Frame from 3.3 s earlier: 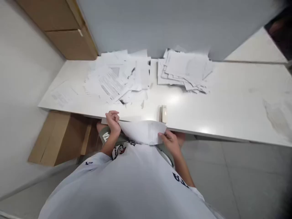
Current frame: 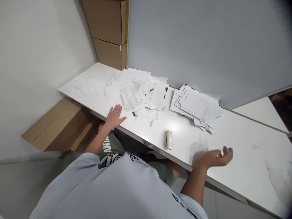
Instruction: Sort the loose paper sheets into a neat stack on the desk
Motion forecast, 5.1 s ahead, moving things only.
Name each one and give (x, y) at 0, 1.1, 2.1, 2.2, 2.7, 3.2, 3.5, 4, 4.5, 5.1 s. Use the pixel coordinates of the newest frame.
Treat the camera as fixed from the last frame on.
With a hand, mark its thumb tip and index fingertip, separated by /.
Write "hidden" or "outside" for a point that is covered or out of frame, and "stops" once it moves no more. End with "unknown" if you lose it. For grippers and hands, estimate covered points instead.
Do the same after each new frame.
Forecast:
paper set with dense printed text: (127, 97) (146, 129) (156, 140) (157, 141) (145, 135) (171, 127) (205, 145) (212, 162) (214, 146) (173, 144)
white paper set with black ink mark: hidden (124, 119) (129, 121) (130, 122) (125, 124) (115, 117) (106, 82) (131, 93) stops
left hand: (125, 117)/(121, 106) (111, 132)/(121, 126) (117, 139)/(126, 133) (118, 140)/(126, 134) (119, 143)/(128, 143) (107, 125)/(113, 120) (101, 88)/(90, 73) (131, 107)/(133, 100) (164, 136)/(165, 118) (152, 140)/(152, 139)
right hand: (213, 147)/(224, 142) (142, 138)/(149, 136) unknown

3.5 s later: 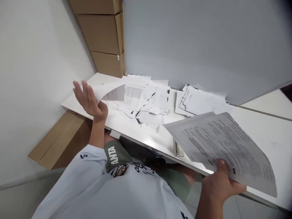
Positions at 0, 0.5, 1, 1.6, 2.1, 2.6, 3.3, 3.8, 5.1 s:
paper set with dense printed text: (224, 149) (239, 167) (247, 153) (193, 152) (194, 178) (205, 176) (208, 168) (203, 165) (203, 168)
white paper set with black ink mark: (109, 93) (135, 99) stops
left hand: (105, 100)/(94, 87) (136, 114)/(137, 106) (176, 143)/(174, 123) (164, 148)/(163, 146) (173, 160)/(172, 161) (176, 163)/(177, 156) (182, 157)/(177, 153) (188, 145)/(191, 141) (195, 151)/(189, 145)
right hand: (220, 159)/(232, 163) (236, 176)/(253, 183) (233, 164)/(242, 164) (204, 163)/(201, 155) (206, 185)/(202, 178) (218, 182)/(213, 175) (217, 174)/(213, 169) (214, 171)/(210, 168) (211, 166)/(208, 164)

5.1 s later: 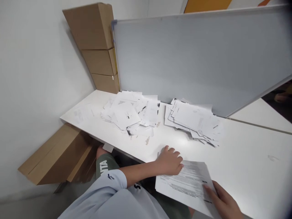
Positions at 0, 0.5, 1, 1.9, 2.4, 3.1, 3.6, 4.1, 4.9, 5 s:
paper set with dense printed text: (188, 184) (191, 143) (193, 117) stops
white paper set with black ink mark: (125, 115) (125, 115) (125, 115) (131, 116) (133, 114) (139, 145) (132, 151) (133, 151) (131, 135) (131, 134)
left hand: (185, 166)/(181, 159) (181, 170)/(180, 153) (135, 145)/(138, 142) (128, 129)/(130, 122) (130, 126)/(127, 117) (126, 160)/(129, 151) (118, 160)/(117, 153) (126, 156)/(126, 162) (119, 132)/(118, 126) (118, 133)/(118, 128)

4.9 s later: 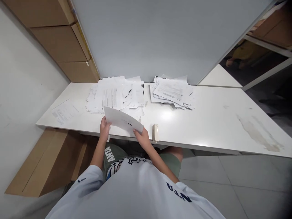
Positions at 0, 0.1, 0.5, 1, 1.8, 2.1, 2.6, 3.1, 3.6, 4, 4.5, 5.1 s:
white paper set with black ink mark: (123, 121) (123, 120) (121, 126) (125, 132) (177, 158) (177, 160) (178, 151) (179, 141) (178, 138) (190, 127) (175, 91) (173, 97)
paper set printed with long lines: (110, 97) (110, 97) (110, 97) (110, 97) (110, 97) (110, 97) (110, 97) (110, 97) (110, 97) (110, 97) (110, 97) (121, 103)
left hand: (111, 123)/(108, 117) (110, 124)/(108, 119) (107, 124)/(106, 122) (110, 126)/(110, 128) (165, 140)/(165, 129) (163, 134)/(165, 127) (165, 124)/(166, 120) (164, 125)/(165, 124) (162, 125)/(163, 123) (161, 126)/(162, 122) (141, 118)/(142, 112) (122, 118)/(119, 109)
right hand: (134, 129)/(132, 127) (133, 130)/(132, 127) (135, 130)/(133, 127) (137, 139)/(131, 136) (185, 159)/(183, 161) (184, 161)/(183, 164) (186, 153)/(185, 156) (188, 144)/(187, 143) (187, 142)/(187, 139) (201, 129)/(199, 125) (184, 97)/(195, 91) (170, 142)/(171, 132)

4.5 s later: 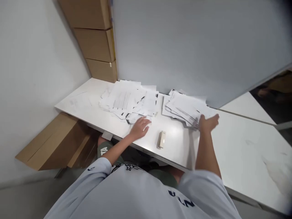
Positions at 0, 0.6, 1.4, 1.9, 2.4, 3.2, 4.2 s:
white paper set with black ink mark: (191, 108) (187, 113) stops
paper set printed with long lines: (122, 99) (132, 106) (124, 136) (121, 137) (125, 135) (139, 133) (134, 125)
left hand: (148, 126)/(151, 120) (129, 120)/(129, 111) (110, 133)/(113, 125) (98, 132)/(107, 131) (108, 134)/(113, 137) (115, 137)/(119, 135) (107, 129)/(110, 127)
right hand: (200, 117)/(214, 114) (172, 159)/(176, 149) (143, 143)/(137, 144) (135, 137)/(132, 140) (141, 135)/(138, 144) (143, 135)/(148, 129) (143, 131)/(146, 131)

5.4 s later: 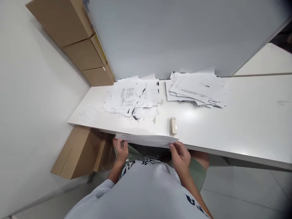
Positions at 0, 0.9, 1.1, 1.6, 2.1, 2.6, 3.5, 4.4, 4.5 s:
paper set printed with long lines: (146, 141) (195, 147) (194, 147) (218, 146) (205, 86) (198, 86) stops
printed form sheets with stamp: (128, 96) (128, 96) (128, 96) (128, 96) (128, 96) (133, 100) (145, 110) (137, 108) (138, 108)
left hand: (126, 141)/(126, 140) (186, 120)/(189, 116) (184, 121)/(188, 118) (183, 120)/(186, 119) (133, 116)/(136, 114) (133, 114)/(126, 104) (128, 116)/(133, 116) (128, 110)/(127, 110) (128, 110)/(126, 111)
right hand: (170, 144)/(169, 141) (220, 153)/(224, 144) (222, 153)/(225, 144) (253, 153)/(258, 146) (221, 85)/(231, 79) (201, 112)/(213, 104) (145, 115)/(150, 110) (144, 117)/(144, 113) (144, 117)/(144, 113)

